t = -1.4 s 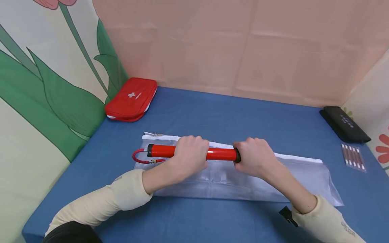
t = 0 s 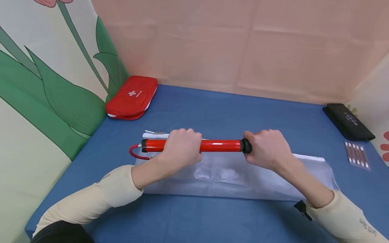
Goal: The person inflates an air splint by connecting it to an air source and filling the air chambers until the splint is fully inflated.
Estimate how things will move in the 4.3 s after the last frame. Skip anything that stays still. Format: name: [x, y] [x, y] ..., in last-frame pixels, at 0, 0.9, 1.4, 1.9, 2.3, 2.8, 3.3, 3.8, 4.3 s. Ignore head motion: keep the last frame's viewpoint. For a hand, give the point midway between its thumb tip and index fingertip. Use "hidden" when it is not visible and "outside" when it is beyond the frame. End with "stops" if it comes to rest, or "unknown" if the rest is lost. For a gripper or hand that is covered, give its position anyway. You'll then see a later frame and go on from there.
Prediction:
red hand air pump: [196, 146] [203, 145] [202, 136] [203, 140] [194, 144] [200, 147] [195, 147] [198, 145] [199, 148]
left hand: [193, 149] [199, 149] [200, 141] [200, 146] [194, 147] [202, 150] [197, 151] [196, 149] [202, 153]
right hand: [250, 147] [252, 150] [268, 147] [254, 144] [269, 147] [248, 149] [256, 153] [252, 151] [247, 154]

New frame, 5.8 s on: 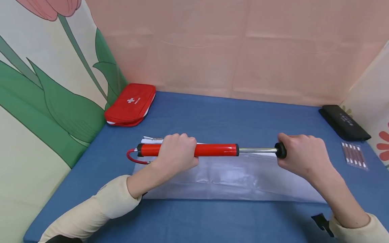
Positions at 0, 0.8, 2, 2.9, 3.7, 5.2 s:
red hand air pump: [191, 150] [200, 146] [188, 126] [194, 136] [189, 128] [192, 134]
translucent plastic air splint: [232, 176] [232, 176] [218, 168] [216, 170] stops
left hand: [191, 155] [198, 150] [189, 129] [194, 139] [189, 135] [191, 139]

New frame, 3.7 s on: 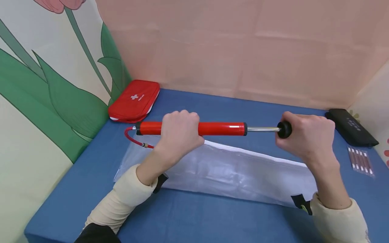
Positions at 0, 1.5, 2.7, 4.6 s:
red hand air pump: [194, 128] [198, 134] [200, 136] [201, 135]
left hand: [195, 135] [197, 140] [202, 142] [199, 138]
right hand: [275, 130] [263, 139] [261, 144] [263, 137]

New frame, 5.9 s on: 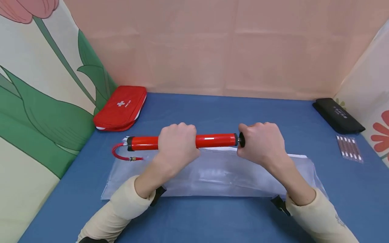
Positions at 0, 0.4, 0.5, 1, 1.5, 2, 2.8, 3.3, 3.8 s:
red hand air pump: [185, 142] [175, 133] [174, 131] [192, 151] [179, 133] [190, 152] [182, 139] [186, 138] [183, 138]
left hand: [190, 148] [179, 141] [177, 139] [197, 155] [181, 139] [197, 155] [186, 143] stops

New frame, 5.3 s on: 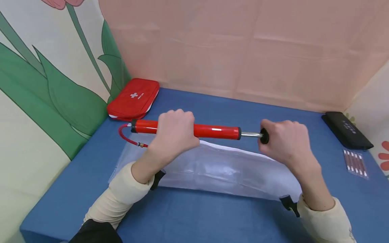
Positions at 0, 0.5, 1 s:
red hand air pump: [189, 130] [201, 144] [188, 127]
left hand: [190, 136] [207, 150] [190, 134]
right hand: [260, 139] [246, 153] [270, 134]

